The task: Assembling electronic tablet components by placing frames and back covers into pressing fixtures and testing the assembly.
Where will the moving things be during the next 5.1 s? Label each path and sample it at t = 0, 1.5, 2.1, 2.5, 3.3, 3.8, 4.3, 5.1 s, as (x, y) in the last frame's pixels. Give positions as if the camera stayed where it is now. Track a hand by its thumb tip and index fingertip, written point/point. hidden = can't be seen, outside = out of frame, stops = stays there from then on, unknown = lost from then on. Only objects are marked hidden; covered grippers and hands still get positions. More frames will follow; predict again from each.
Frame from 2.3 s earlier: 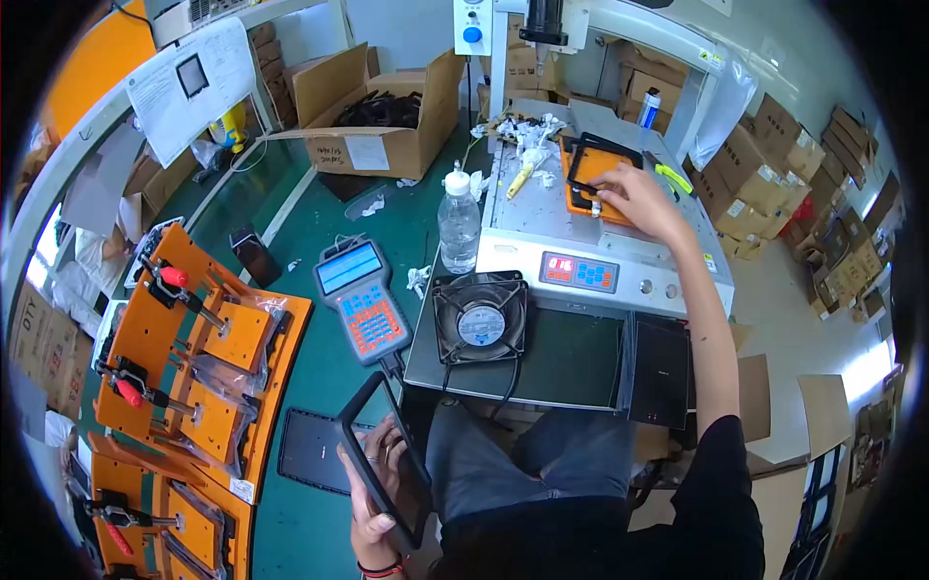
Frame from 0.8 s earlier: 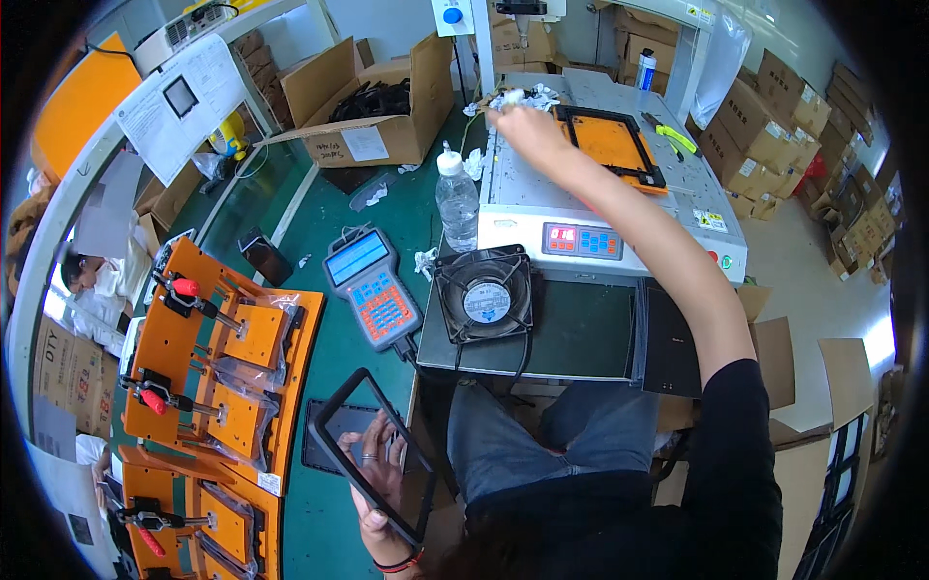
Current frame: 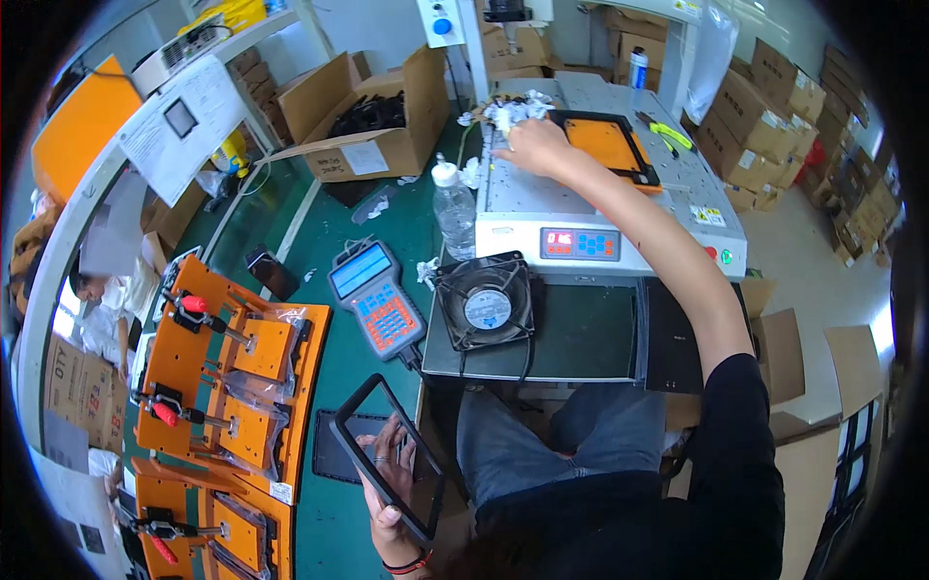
black plastic tablet frame: (388, 457) (675, 406) (558, 426) (568, 409) (558, 410) (570, 407) (569, 412) (342, 436)
black back cover panel: (674, 341) (674, 341) (674, 341) (690, 339) (571, 410) (561, 410) (563, 417) (346, 432)
small yellow-handled tool: (504, 125) (503, 145) stops
left hand: (400, 508)/(367, 429) (529, 462)/(587, 421) (448, 460)/(582, 420) (472, 435)/(575, 390) (494, 447)/(541, 397) (492, 415)/(559, 384) (532, 418)/(527, 391) (290, 457)/(234, 455)
right hand: (505, 142)/(518, 140) (720, 401)/(618, 321) (654, 411)/(672, 354) (708, 376)/(706, 347) (583, 450)/(569, 434) (623, 436)/(637, 382) (591, 426)/(593, 391) (407, 444)/(422, 468)

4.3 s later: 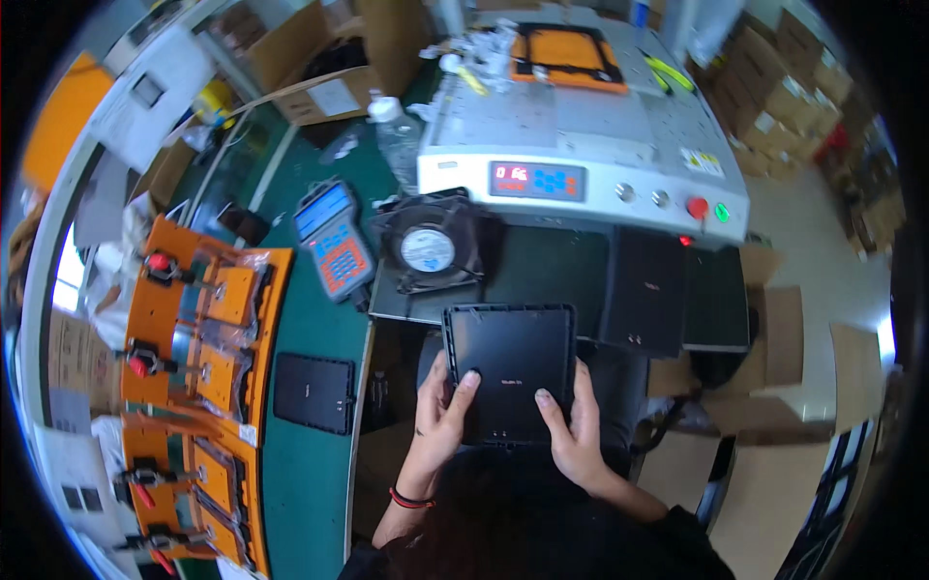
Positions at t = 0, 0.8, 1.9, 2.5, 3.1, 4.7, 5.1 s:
black plastic tablet frame: (509, 374) (279, 378) (239, 374) (229, 393) (237, 380) (221, 379) (221, 379)
black back cover panel: (509, 377) (287, 375) (243, 372) (234, 391) (240, 379) (221, 379) (221, 379)
assembled black tablet shell: (314, 393) (314, 393) (314, 393) (314, 393) (314, 393) (331, 388) (338, 393)
left hand: (480, 372)/(480, 341) (248, 392)/(199, 391) (131, 369)/(121, 364) (196, 381)/(209, 407) (199, 381)/(211, 387) (67, 348)/(79, 330) (151, 338)/(155, 333)
right hand: (545, 392)/(555, 352) (360, 384)/(374, 410) (266, 370)/(284, 386) (245, 376)/(258, 386) (249, 361)/(258, 374) (367, 400)/(369, 408) (376, 406)/(377, 411)

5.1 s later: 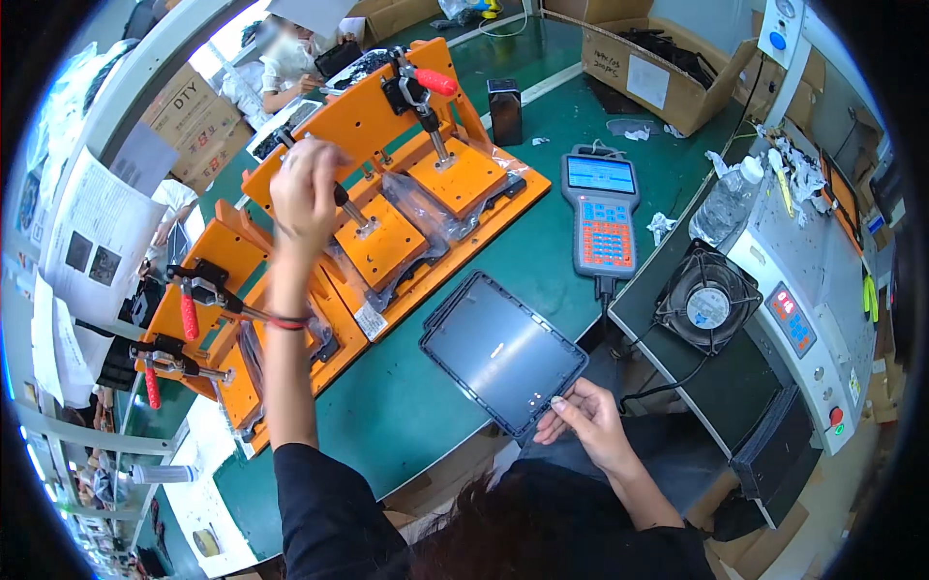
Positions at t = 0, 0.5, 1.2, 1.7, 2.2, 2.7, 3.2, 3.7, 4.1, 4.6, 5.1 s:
assembled black tablet shell: (505, 355) (550, 310) (484, 319) (487, 329) (472, 326) hidden hidden hidden hidden hidden (497, 326)
left hand: (326, 154)/(332, 152) (364, 186)/(361, 174) (411, 268)/(443, 270) (429, 289)/(445, 281) (418, 285)/(430, 278) (616, 329)/(620, 303) (732, 375)/(736, 364) (732, 381)/(730, 372) (735, 379)/(731, 373) (738, 389)/(737, 392) (741, 392)/(740, 395)
right hand: (556, 400)/(547, 402) (594, 389)/(590, 388) (539, 368)/(539, 348) (534, 382)/(532, 364) (522, 383)/(524, 364) (695, 498)/(719, 485) unknown

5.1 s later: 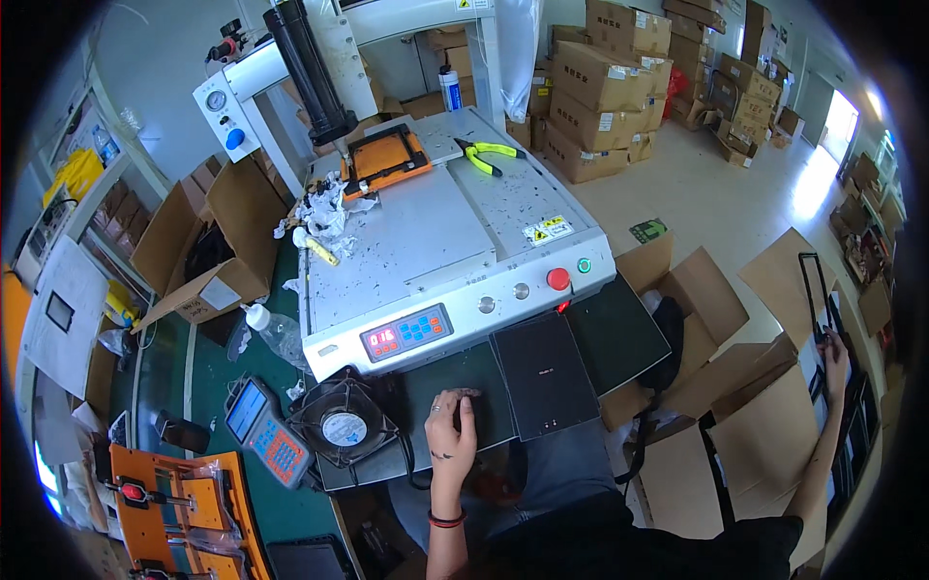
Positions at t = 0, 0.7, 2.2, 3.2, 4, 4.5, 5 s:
black plastic tablet frame: (386, 157) (386, 157) (386, 157) (386, 157) (388, 196) (415, 421) (445, 490)
black plastic tablet frame: (817, 299) (823, 292) (820, 293) (810, 293) (667, 249) (394, 212) (413, 202)
left hand: (464, 399)/(472, 396) (464, 400)/(470, 398) (463, 402)/(470, 400) (367, 257)/(342, 247) (423, 175)/(340, 169) (469, 495)/(339, 420) (469, 524)/(394, 472)
right hand: (828, 339)/(827, 328) (815, 345)/(815, 331) (821, 346)/(822, 331) (823, 338)/(824, 324) (697, 328)/(696, 312) (414, 237)/(433, 225) (408, 232)/(419, 231)

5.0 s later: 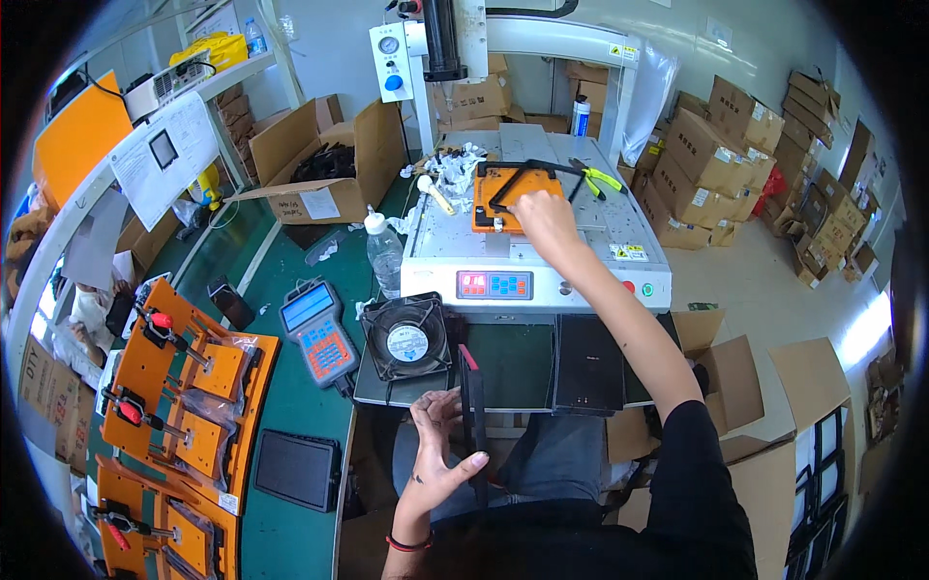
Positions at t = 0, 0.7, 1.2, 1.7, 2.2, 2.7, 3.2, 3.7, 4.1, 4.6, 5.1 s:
black plastic tablet frame: (473, 423) (462, 424) (496, 430) (553, 425) (543, 445) (522, 463) (444, 445) (458, 445) (461, 436) (474, 441) (481, 440)
black plastic tablet frame: (537, 188) (516, 179) stops
black back cover panel: (589, 362) (589, 362) (589, 362) (589, 362) (589, 362) (589, 362) (589, 362) (619, 340) (519, 412) (477, 434) hidden
left hand: (485, 455)/(437, 391) (461, 457)/(426, 397) (497, 447)/(471, 396) (572, 485)/(521, 412) (532, 484)/(480, 417) (448, 463)/(565, 453) (365, 456)/(482, 416) (397, 447)/(496, 414) (403, 434)/(492, 404) (409, 442)/(478, 422) (418, 438)/(481, 424)
right hand: (519, 213)/(527, 217) (552, 229)/(560, 204) (653, 320)/(653, 299) (591, 432)/(553, 337) (594, 430)/(531, 341) (594, 403)/(499, 378) (605, 423)/(598, 377) (658, 374)/(645, 352) (560, 437)/(543, 420) (497, 478)/(478, 468) unknown

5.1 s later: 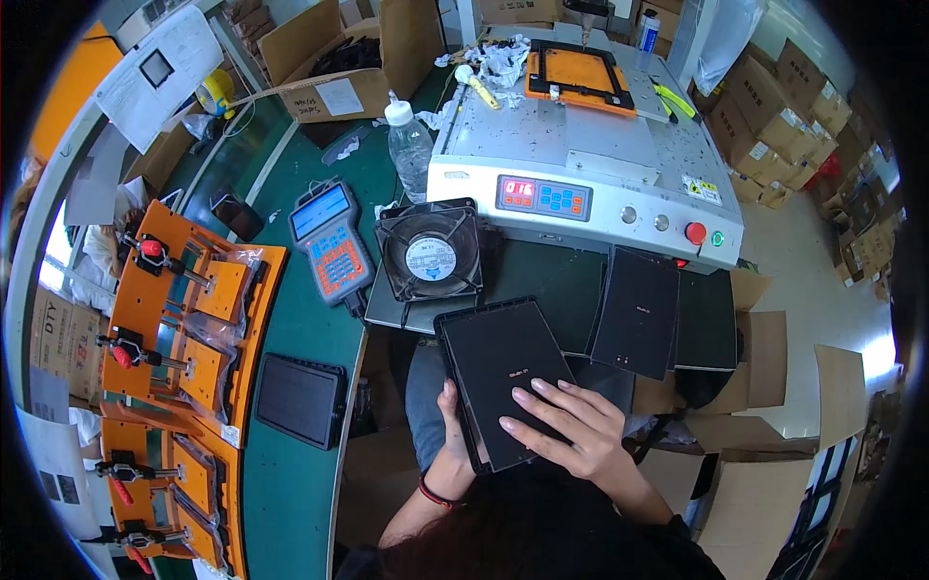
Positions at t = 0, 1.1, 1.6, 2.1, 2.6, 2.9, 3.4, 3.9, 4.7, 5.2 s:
black plastic tablet frame: (505, 383) (476, 370) (313, 402) (305, 489) (255, 478) (305, 472) (291, 487) stops
black back cover panel: hidden (474, 371) (306, 406) (300, 492) (253, 479) (303, 474) (291, 487) stops
assembled black tablet shell: hidden hidden hidden hidden hidden (210, 496) (210, 496) (212, 487) (253, 448) (281, 405)
red-handled toggle clamp press: (120, 490) (120, 490) (120, 490) (72, 476) (82, 452) stops
clear plastic film: hidden hidden (224, 486) (224, 486) (224, 486) (224, 486) (215, 501) (210, 507) stops
left hand: (432, 379)/(507, 362) (452, 382)/(423, 346) (298, 444)/(249, 437) (70, 460)/(60, 457) (126, 517)/(114, 509) (223, 523)/(204, 526) (204, 522)/(200, 502) (194, 533)/(194, 501) (189, 543)/(193, 509) (191, 542)/(193, 507)

